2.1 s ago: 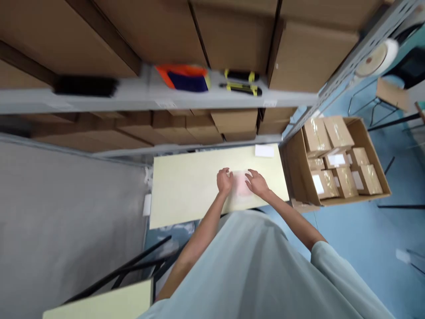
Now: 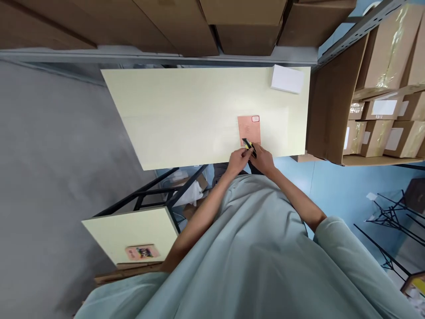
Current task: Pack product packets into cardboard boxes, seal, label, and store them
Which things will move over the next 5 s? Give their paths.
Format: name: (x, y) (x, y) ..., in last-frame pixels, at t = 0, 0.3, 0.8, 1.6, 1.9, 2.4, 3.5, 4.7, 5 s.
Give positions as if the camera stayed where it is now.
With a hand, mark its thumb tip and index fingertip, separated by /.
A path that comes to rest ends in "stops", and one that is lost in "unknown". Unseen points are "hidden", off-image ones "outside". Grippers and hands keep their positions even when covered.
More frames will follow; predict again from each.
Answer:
yellow and black utility knife: (250, 147) (252, 130) (249, 128) (242, 118) (241, 122) (241, 130) (246, 165) outside outside
left hand: (252, 148)/(247, 157) (239, 132)/(238, 131) (241, 134)/(242, 135) (233, 110)/(232, 117) (233, 111)/(232, 118) (233, 110)/(232, 117) (232, 110)/(233, 118) outside (224, 119)/(228, 117)
right hand: (250, 152)/(250, 144) (247, 130)/(251, 128) (244, 129)/(247, 126) (238, 119)/(243, 119) unknown

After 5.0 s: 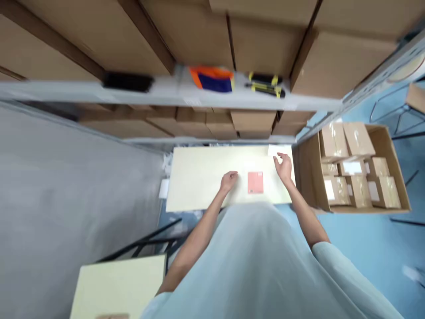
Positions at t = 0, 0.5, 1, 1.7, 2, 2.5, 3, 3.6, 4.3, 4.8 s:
pink product packet: (255, 183) (255, 183) (255, 183) (262, 182) (258, 184) (244, 184) (205, 186) (180, 180) (158, 174) (174, 167)
translucent white wrapping sheet: (265, 183) (264, 182) (262, 183) (261, 181) (258, 184) (242, 189) (199, 189) (169, 187) (131, 183) (153, 173)
left hand: (236, 174)/(239, 173) (252, 187)/(251, 183) (257, 183)/(257, 183) (254, 184)/(254, 185) (253, 185)/(253, 185) (233, 181)/(234, 182) (200, 186)/(209, 185) (168, 183)/(177, 173) (135, 172)/(142, 176) (147, 169)/(156, 166)
right hand: (275, 156)/(276, 154) (279, 184)/(278, 186) (267, 185)/(267, 186) (267, 183)/(270, 181) (259, 182)/(262, 184) (245, 186)/(246, 182) (204, 187)/(211, 182) (183, 186)/(191, 182) (166, 175)/(168, 176) (182, 166)/(192, 164)

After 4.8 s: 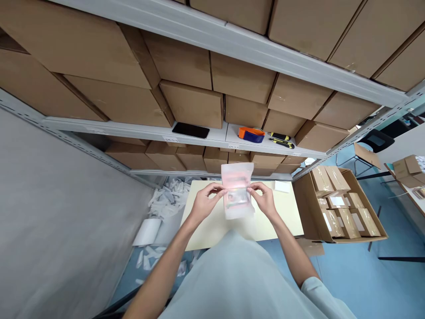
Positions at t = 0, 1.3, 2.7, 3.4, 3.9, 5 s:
pink product packet: (236, 190) (245, 192) (200, 193) (205, 196) stops
translucent white wrapping sheet: (237, 191) (246, 195) (198, 192) (190, 200) stops
left hand: (226, 189)/(223, 190) (231, 195)/(232, 200) (198, 200)/(198, 196) (188, 223)/(187, 218) (188, 236)/(187, 231) unknown
right hand: (248, 188)/(248, 188) (254, 193)/(250, 198) (207, 195)/(209, 195) (238, 202)/(240, 203) (249, 213)/(253, 214) unknown

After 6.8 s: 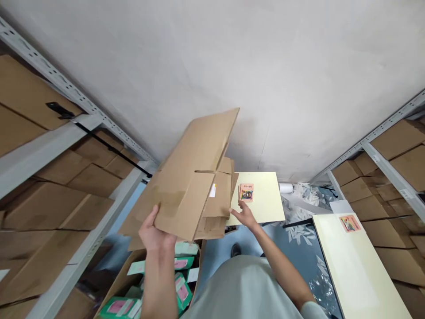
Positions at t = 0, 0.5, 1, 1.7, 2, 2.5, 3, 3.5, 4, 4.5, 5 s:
brown cardboard box: hidden (161, 176) (234, 173) (366, 259) (412, 296) (422, 313) outside outside outside (423, 298) (417, 299)
right hand: (229, 209)/(236, 205) (215, 209)/(220, 212) (267, 204)/(265, 209) outside outside outside outside outside outside outside outside

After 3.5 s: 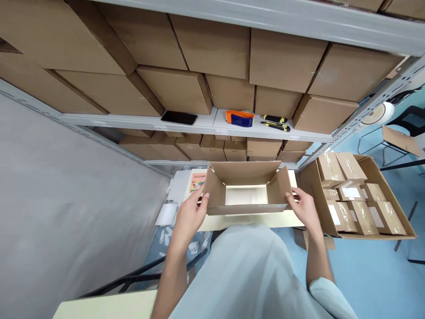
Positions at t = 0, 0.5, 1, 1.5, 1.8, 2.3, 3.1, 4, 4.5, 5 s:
orange and blue tape dispenser: (240, 119) (240, 119) (240, 119) (240, 119) (240, 119) (240, 119) (240, 119) (237, 119) (236, 137) (245, 180)
left hand: (207, 194)/(210, 183) (212, 208)/(210, 190) (233, 211)/(230, 201) (232, 191)/(207, 172) (231, 192)/(225, 175) (227, 189)/(225, 187) (225, 189)/(226, 188) (218, 139)/(221, 134) (218, 161)/(218, 156) (232, 190)/(233, 191)
right hand: (287, 193)/(284, 191) (277, 195)/(276, 185) (263, 208)/(262, 195) (262, 179)/(273, 170) (268, 183)/(273, 175) (270, 188)/(271, 184) (270, 189)/(269, 186) (242, 122)/(241, 118) (232, 144)/(233, 142) (234, 188)/(236, 185)

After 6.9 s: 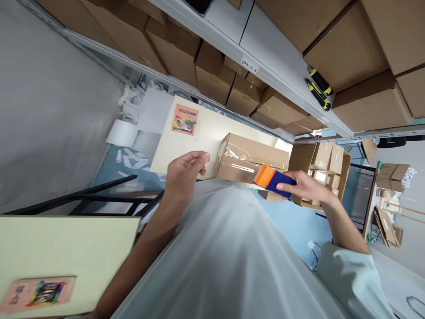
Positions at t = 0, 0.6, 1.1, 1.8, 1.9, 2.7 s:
orange and blue tape dispenser: (274, 181) (263, 165) (267, 166) (296, 173) (304, 175) (299, 174)
left hand: (211, 156)/(207, 158) (220, 153)/(217, 154) (228, 154)/(227, 151) (234, 149)/(228, 157) (235, 149)/(228, 158) (226, 151)/(224, 159)
right hand: (276, 190)/(281, 192) (262, 170)/(272, 174) (262, 172)/(271, 176) (292, 178)/(295, 182) (300, 180)/(302, 184) (290, 177)/(298, 180)

